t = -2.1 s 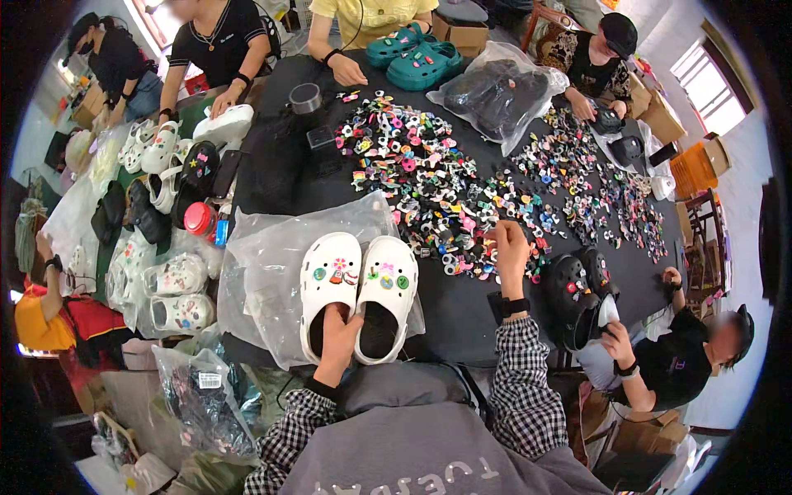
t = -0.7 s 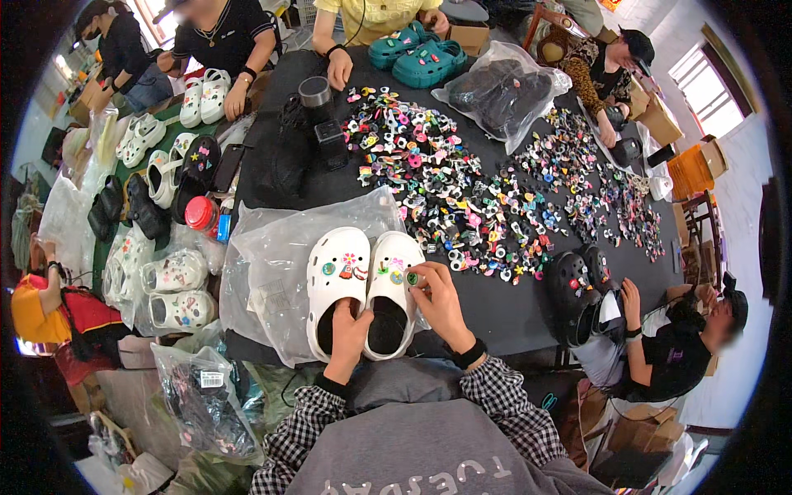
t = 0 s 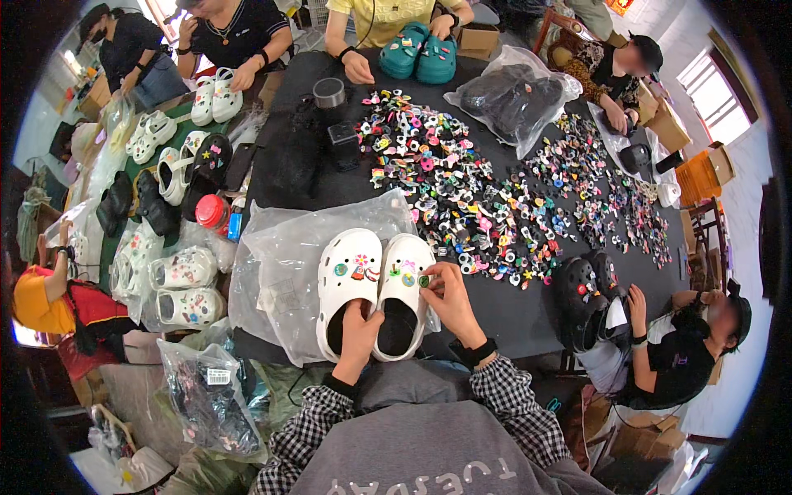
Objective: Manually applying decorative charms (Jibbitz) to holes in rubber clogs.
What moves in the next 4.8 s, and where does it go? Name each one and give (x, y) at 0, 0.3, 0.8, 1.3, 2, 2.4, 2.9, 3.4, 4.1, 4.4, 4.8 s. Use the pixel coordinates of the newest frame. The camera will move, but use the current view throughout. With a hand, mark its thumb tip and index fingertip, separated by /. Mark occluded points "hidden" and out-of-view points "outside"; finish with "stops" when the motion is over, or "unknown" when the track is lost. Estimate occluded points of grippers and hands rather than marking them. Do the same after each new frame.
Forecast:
left hand: (380, 313)/(373, 291) (381, 312)/(373, 289) (380, 308)/(374, 290) (356, 291)/(358, 280) (367, 293)/(368, 282) (360, 293)/(361, 281) (355, 290)/(357, 279) (354, 291)/(357, 285) (360, 313)/(359, 298) (351, 324)/(348, 303) (359, 328)/(361, 308)
right hand: (425, 292)/(428, 275) (426, 291)/(428, 271) (426, 294)/(426, 274) (426, 294)/(427, 275) (426, 295)/(427, 275) (426, 295)/(427, 275) (427, 294)/(424, 271) (427, 292)/(415, 273) (426, 295)/(416, 275) (428, 299)/(422, 280) (438, 304)/(434, 291)

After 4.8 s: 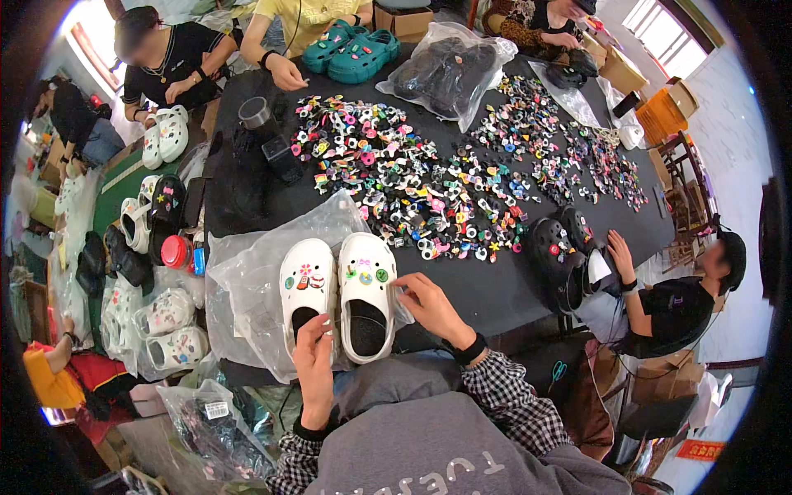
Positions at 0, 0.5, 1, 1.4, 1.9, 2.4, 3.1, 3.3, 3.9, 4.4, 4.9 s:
left hand: (328, 337)/(326, 317) (369, 314)/(373, 297) (377, 299)/(380, 291) stops
right hand: (403, 298)/(396, 285) (398, 319)/(399, 310) (398, 319)/(399, 310) (397, 321)/(399, 310) (399, 320)/(400, 310) (398, 296)/(400, 287) (384, 277)/(389, 270) (379, 265)/(389, 267) (383, 270)/(391, 279) stops

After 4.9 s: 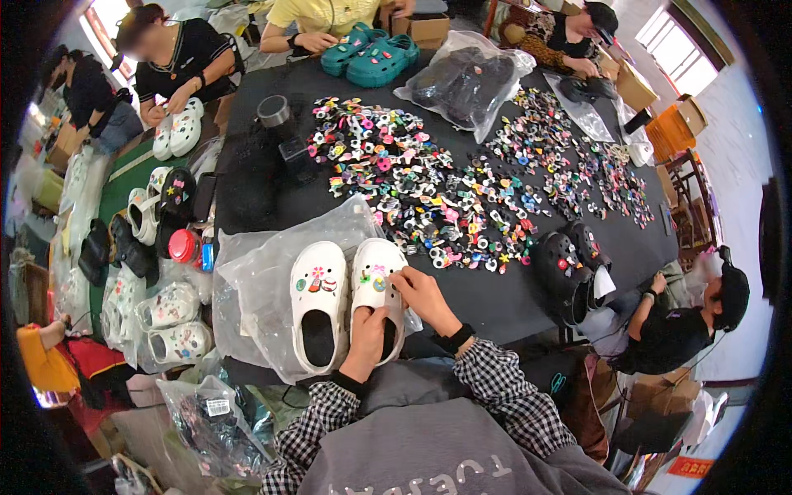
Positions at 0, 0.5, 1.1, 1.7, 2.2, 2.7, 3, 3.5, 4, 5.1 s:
round light green and blue charm: (379, 285) (379, 285) (379, 285) (380, 278) (381, 281) (386, 272) (389, 267) (394, 258) (408, 255) (449, 209)
left hand: (387, 308)/(387, 294) (390, 308)/(390, 296) (378, 299)/(381, 291) (387, 300)/(388, 291) (382, 302)/(384, 295) (378, 304)/(377, 291) (378, 301)/(381, 290) (380, 302)/(382, 291) (385, 305)/(387, 297) (311, 302)/(318, 290)
right hand: (395, 277)/(400, 286) (396, 286)/(404, 286) (396, 291)/(405, 286) (374, 294)/(396, 283) (379, 293)/(385, 277) (380, 281)/(376, 277) (382, 277)/(381, 279) (400, 252)/(401, 273) (418, 250)/(403, 252) (451, 219)/(449, 203)

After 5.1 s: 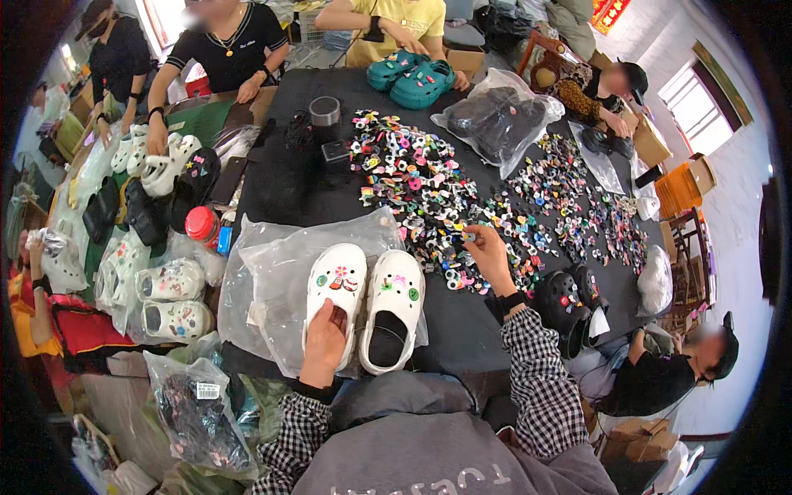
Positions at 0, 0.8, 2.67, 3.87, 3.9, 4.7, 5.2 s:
left hand: (326, 302)/(333, 292) (346, 314)/(344, 296) (325, 307)/(334, 295) stops
right hand: (468, 245)/(469, 230) (339, 307)/(353, 279) (461, 268)/(460, 257) (395, 322)/(410, 285) stops

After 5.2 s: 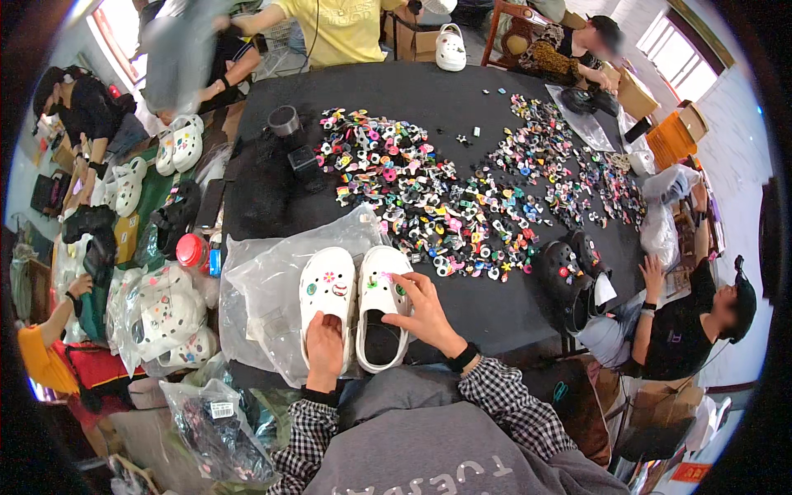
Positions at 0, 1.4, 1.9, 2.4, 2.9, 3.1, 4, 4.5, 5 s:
round yellow and pink charm: hidden hidden (474, 265) (464, 274) (458, 276) (461, 262) (456, 254) hidden hidden
right hand: (386, 319)/(395, 277) (451, 258)/(453, 244) (464, 264)/(471, 251) (460, 280)/(468, 269) (455, 281)/(460, 269) (459, 269)/(463, 258) (455, 260)/(460, 246) (476, 247)/(477, 240) (461, 238)/(465, 230)

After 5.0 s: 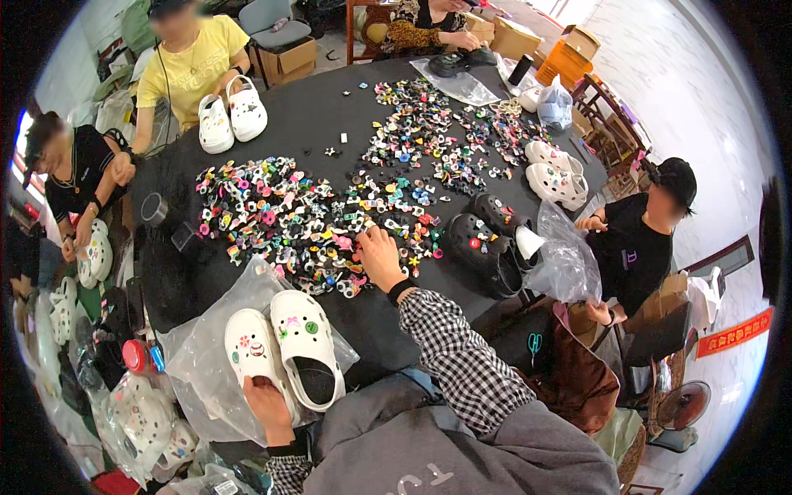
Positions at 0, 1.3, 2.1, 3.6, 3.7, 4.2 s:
right hand: (361, 250)/(362, 241) (374, 236)/(376, 233) (437, 261)/(433, 258) (424, 261)/(426, 258) (426, 260)/(427, 257) (433, 260)/(429, 256)

